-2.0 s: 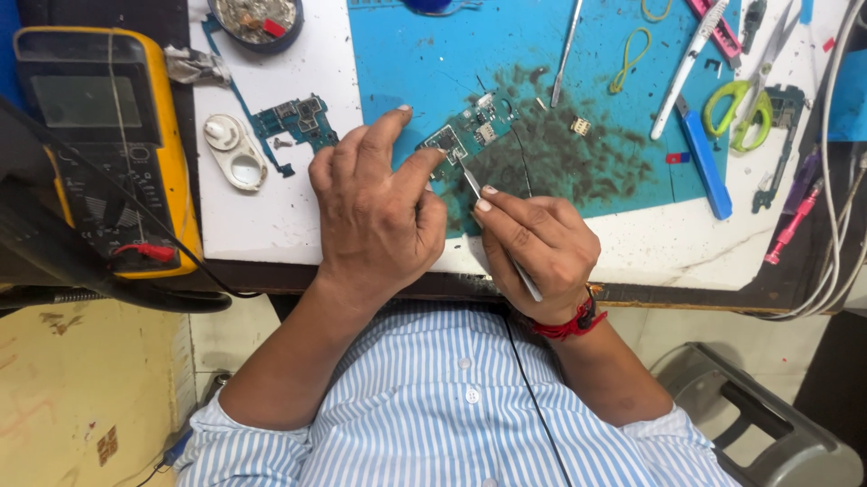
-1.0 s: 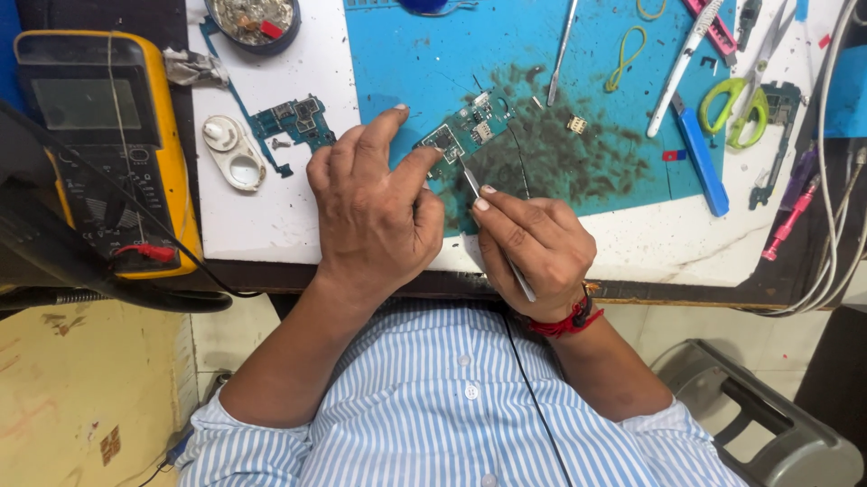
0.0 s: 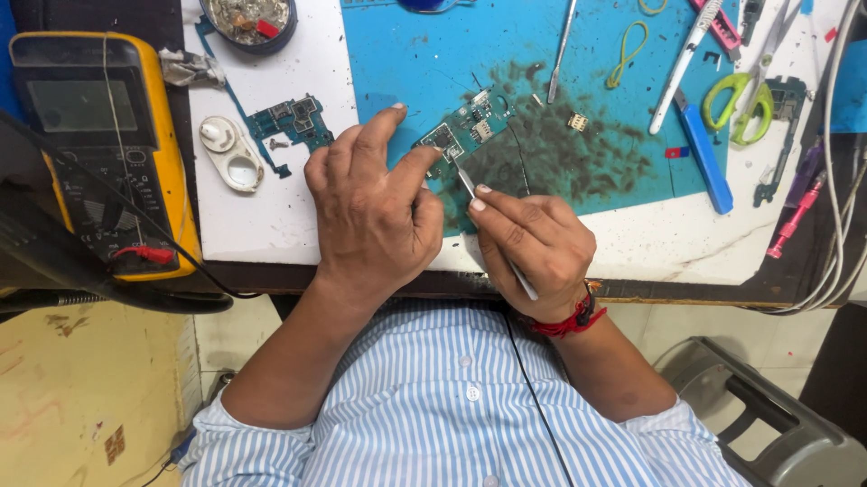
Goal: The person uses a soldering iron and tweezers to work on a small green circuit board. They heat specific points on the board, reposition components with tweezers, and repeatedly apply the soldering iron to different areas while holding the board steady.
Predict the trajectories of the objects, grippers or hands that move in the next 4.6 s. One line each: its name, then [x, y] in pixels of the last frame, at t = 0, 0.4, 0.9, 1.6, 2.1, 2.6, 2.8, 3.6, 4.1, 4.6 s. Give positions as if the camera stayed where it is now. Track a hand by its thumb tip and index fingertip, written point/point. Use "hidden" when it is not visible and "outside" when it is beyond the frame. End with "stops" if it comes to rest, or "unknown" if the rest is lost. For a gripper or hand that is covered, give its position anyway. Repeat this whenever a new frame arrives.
metal tweezers: [494, 229] [496, 229] [527, 215] [560, 205] [540, 213] [542, 216] [547, 213] [544, 216] [544, 213] [508, 224]
left hand: [418, 192]/[428, 154] [417, 192]/[426, 152] [439, 197]/[431, 154] [451, 186]/[419, 200] [444, 183]/[432, 180] [447, 185]/[435, 178] [452, 188]/[440, 175] [456, 196]/[445, 181] [462, 194]/[429, 146] [444, 181]/[429, 150]
right hand: [483, 220]/[479, 200] [482, 216]/[478, 198] [501, 205]/[509, 192] [548, 206]/[556, 179] [512, 214]/[520, 189] [514, 212]/[521, 193] [522, 213]/[530, 190] [511, 212]/[517, 196] [509, 199]/[517, 190] [480, 204]/[483, 195]

